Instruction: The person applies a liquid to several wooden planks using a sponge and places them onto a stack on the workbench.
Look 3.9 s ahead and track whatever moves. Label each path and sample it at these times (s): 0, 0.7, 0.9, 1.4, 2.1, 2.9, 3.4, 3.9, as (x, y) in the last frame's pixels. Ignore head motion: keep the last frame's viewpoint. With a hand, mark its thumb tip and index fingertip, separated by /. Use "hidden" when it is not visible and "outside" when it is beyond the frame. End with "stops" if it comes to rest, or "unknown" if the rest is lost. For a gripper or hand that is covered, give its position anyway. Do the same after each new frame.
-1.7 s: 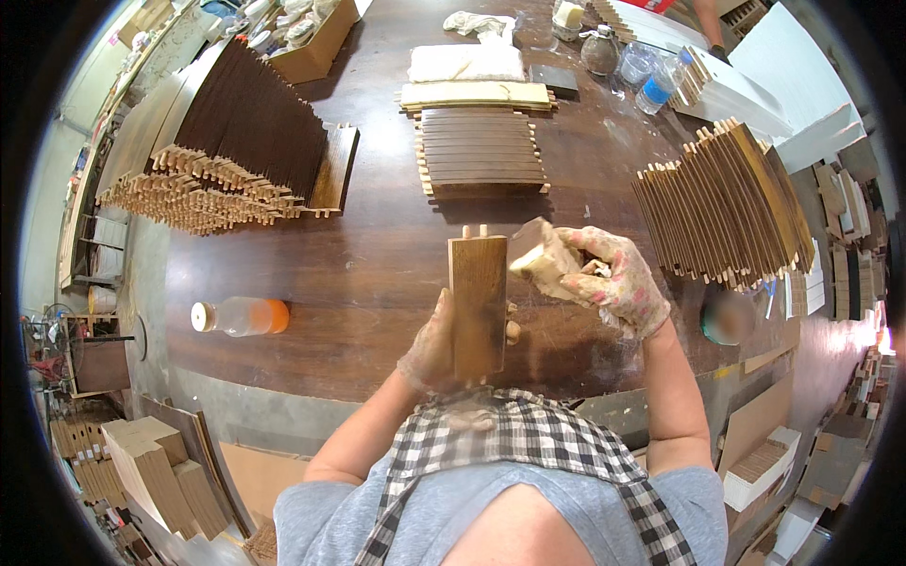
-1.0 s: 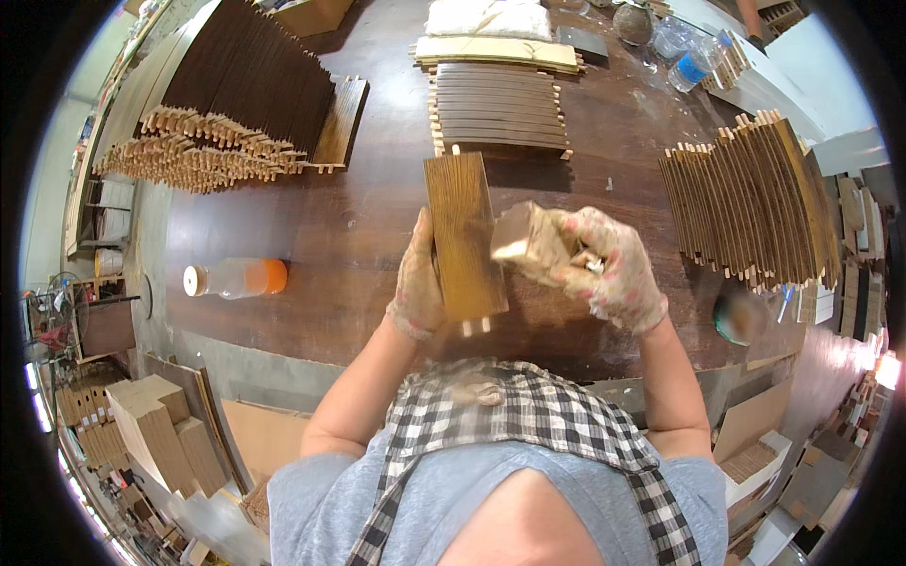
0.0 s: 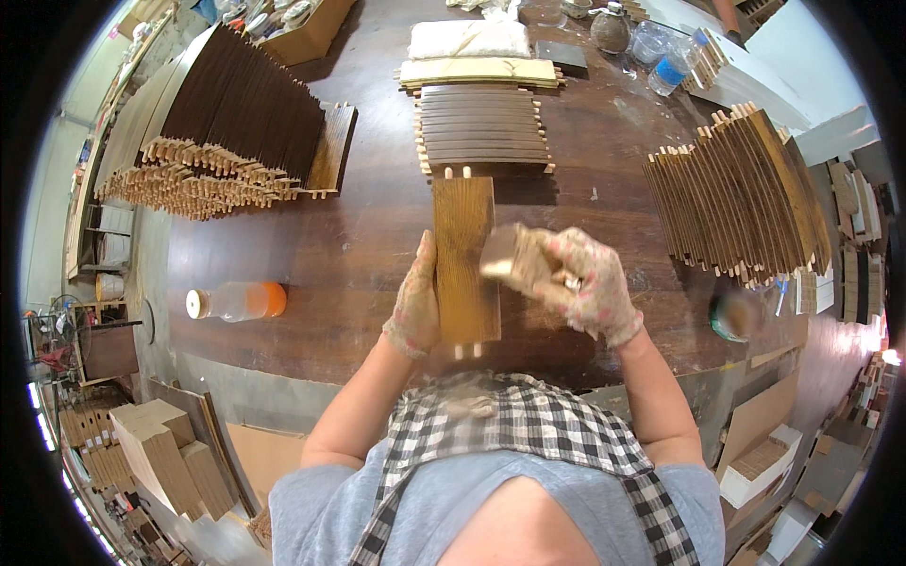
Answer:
stained sponge with rag: (520, 258) (502, 164) (439, 298) (434, 299) (561, 176) (444, 310) (528, 272) (501, 225)
brown wooden plank with dowels: (466, 260) (492, 272) (464, 248) (458, 247) (451, 262) (434, 238) (427, 235) (475, 296)
left hand: (420, 235)/(473, 234) (454, 239)/(501, 241) (453, 241)/(497, 242) (426, 216)/(474, 233) (414, 234)/(455, 210) (390, 222)/(456, 207) (387, 208)/(449, 193) (442, 254)/(496, 263)
right hand: (539, 284)/(539, 235) (484, 205)/(506, 175) (451, 325)/(465, 278) (446, 323)/(458, 269) (570, 184)/(564, 147) (484, 327)/(469, 287) (549, 297)/(544, 258) (529, 252)/(520, 198)

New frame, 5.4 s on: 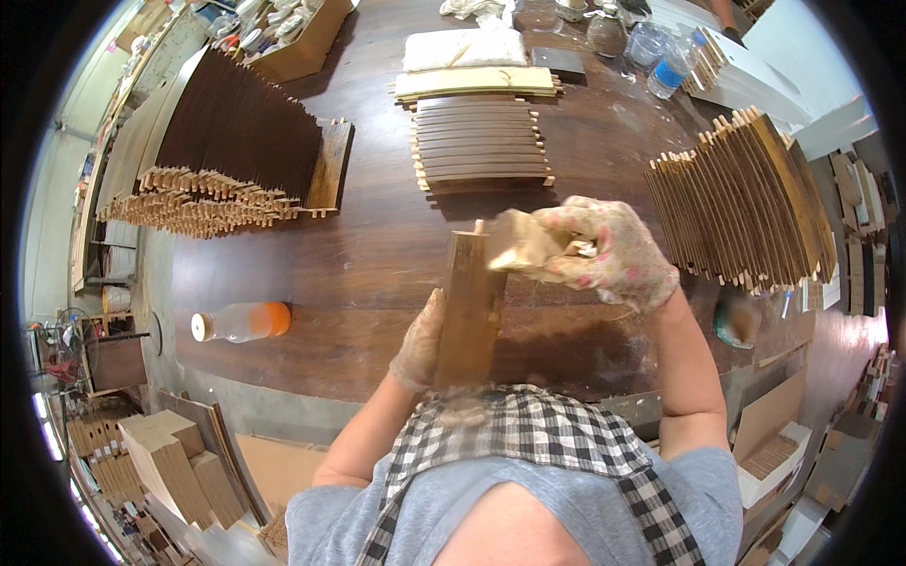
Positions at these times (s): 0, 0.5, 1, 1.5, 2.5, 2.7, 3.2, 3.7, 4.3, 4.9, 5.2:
stained sponge with rag: (524, 243) (520, 231) (569, 211) (407, 258) (522, 265) (518, 354) (441, 238) (552, 211) (567, 230) (624, 263) (615, 268)
brown wooden plank with dowels: (470, 308) (482, 303) (469, 303) (480, 343) (462, 292) (444, 279) (501, 312) (345, 143) (329, 156) stops
brown wooden plank with dowels: (487, 184) (487, 184) (487, 184) (487, 184) (487, 184) (487, 184) (487, 184) (487, 184) (487, 184) (487, 184) (491, 202)
left hand: (438, 289)/(482, 286) (468, 291)/(489, 264) (423, 277)/(487, 273) (442, 291)/(486, 288) (420, 262)/(471, 253) (409, 252)/(461, 247) (473, 271)/(505, 264) (361, 155)/(341, 130) (334, 187)/(317, 163) (490, 250)/(504, 204) (482, 249)/(497, 212)
right hand: (546, 268)/(535, 223) (537, 262)/(540, 221) (572, 222)/(581, 195) (418, 278)/(437, 237) (534, 292)/(533, 246) (542, 376)/(527, 330) (451, 270)/(470, 222) (548, 233)/(571, 197) (564, 253)/(581, 225) (645, 269)/(620, 256) (637, 268)/(598, 245)

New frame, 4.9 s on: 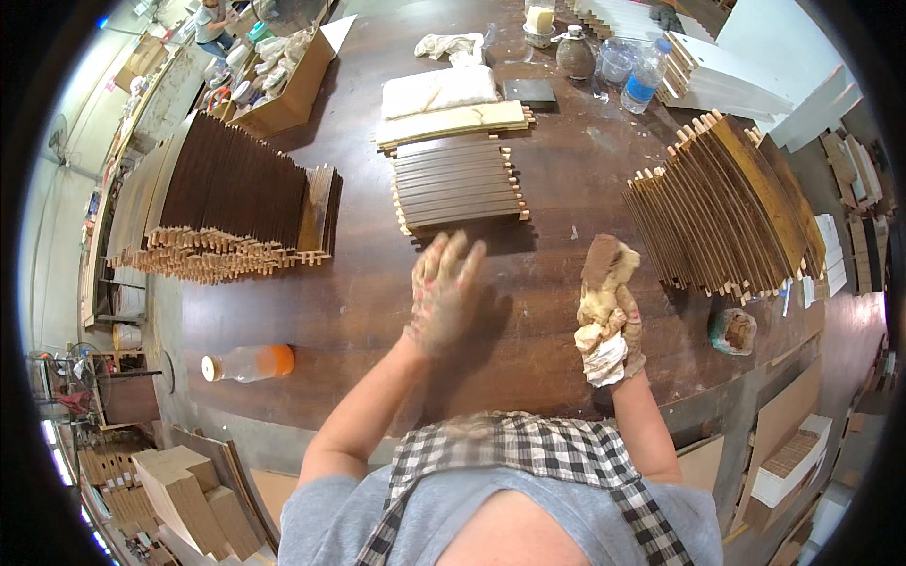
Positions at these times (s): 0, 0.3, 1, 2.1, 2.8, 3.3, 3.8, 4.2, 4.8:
stained sponge with rag: (606, 287) (598, 293) (586, 290) (545, 272) (491, 346) (521, 293) (516, 167) (382, 382) (527, 315)
brown wooden plank with dowels: (466, 225) (468, 242) (451, 304) (461, 335) (437, 294) (447, 295) (471, 329) (468, 282) (445, 298)
left hand: (474, 286)/(481, 242) (467, 286)/(477, 250) (419, 290)/(467, 288) (429, 315)/(483, 316) (403, 277)/(445, 263) (408, 280)/(456, 266) (440, 309)/(486, 305) (436, 263)/(482, 263) (402, 269)/(448, 240)
right hand: (627, 291)/(601, 280) (620, 291)/(579, 272) (586, 311)/(582, 275) (565, 294)/(554, 249) (524, 359)/(507, 328) (541, 324)/(538, 280) (508, 186)/(526, 151) (403, 401)/(385, 349) (534, 341)/(535, 281)

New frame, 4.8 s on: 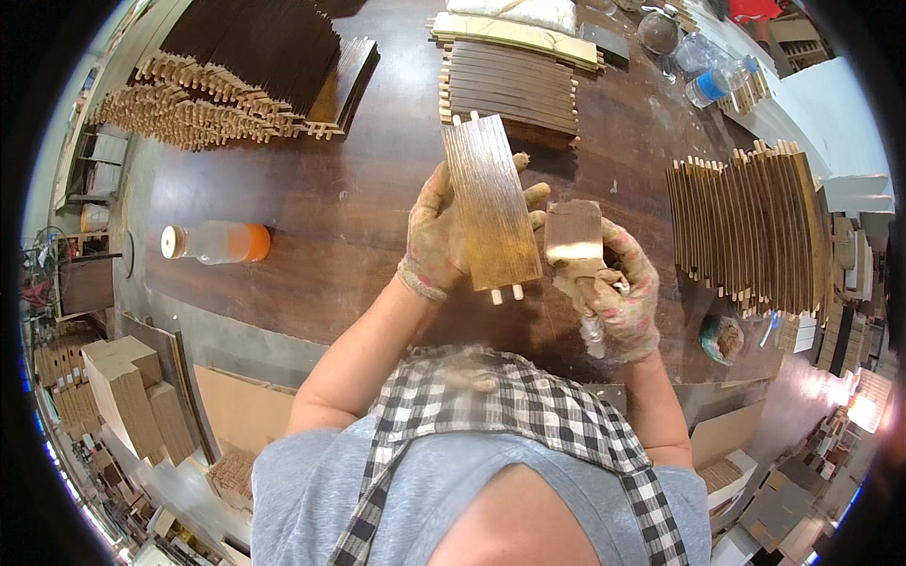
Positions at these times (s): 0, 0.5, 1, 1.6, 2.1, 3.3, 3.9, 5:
stained sponge with rag: (578, 249) (501, 277) (514, 269) (545, 265) (588, 227) (619, 124) (570, 205) (552, 223)
brown wooden plank with dowels: (491, 204) (470, 193) (471, 184) (462, 180) (488, 211) (523, 244) (482, 179) (355, 59)
left hand: (446, 158)/(507, 144) (422, 153)/(485, 144) (434, 152)/(478, 141) (409, 142)/(479, 139) (436, 177)/(499, 172) (488, 201)/(537, 217) (440, 142)/(492, 151) (363, 95)/(353, 61)
right hand: (581, 279)/(592, 217) (537, 295)/(528, 257) (546, 296)/(542, 256) (567, 287)/(565, 253) (600, 265)/(609, 211) (611, 132)/(637, 107) (549, 222)/(584, 176) (546, 244)/(567, 206)

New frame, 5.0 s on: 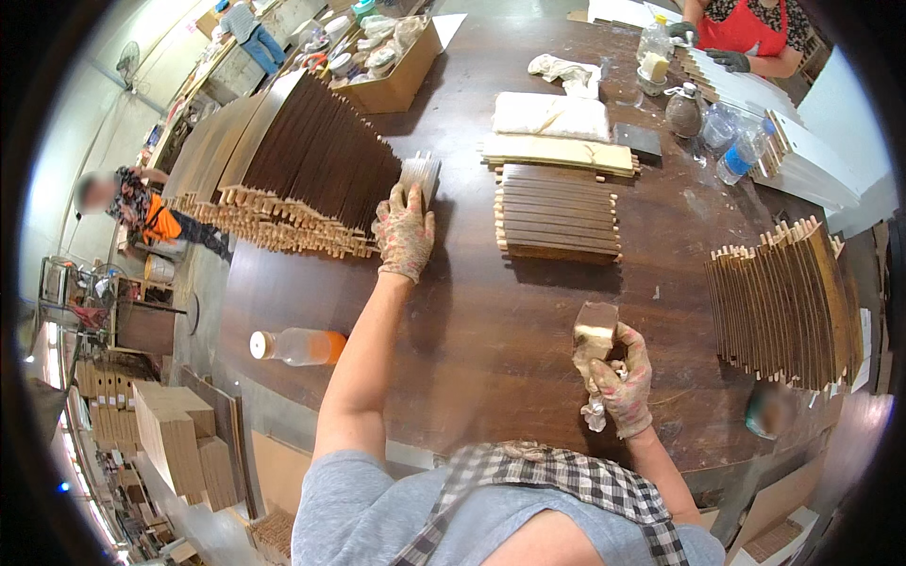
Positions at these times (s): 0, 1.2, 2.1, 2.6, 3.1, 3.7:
stained sponge with rag: (596, 341) (651, 349) (558, 375) (563, 368) (559, 371) (627, 290)
brown wooden plank with dowels: (416, 191) (409, 208) stops
brown wooden plank with dowels: (559, 253) (583, 299) (492, 333) (501, 345) (521, 357) (536, 380)
left hand: (426, 218)/(414, 187) (569, 311)/(568, 265) (460, 293)/(512, 289) (468, 298)/(517, 288) (479, 318)/(526, 312) (496, 336)/(549, 341)
right hand: (591, 361)/(609, 324) (648, 357)/(664, 331) (578, 392)/(572, 363) (583, 393)/(579, 358) (581, 388)/(584, 352) (624, 316)/(633, 280)

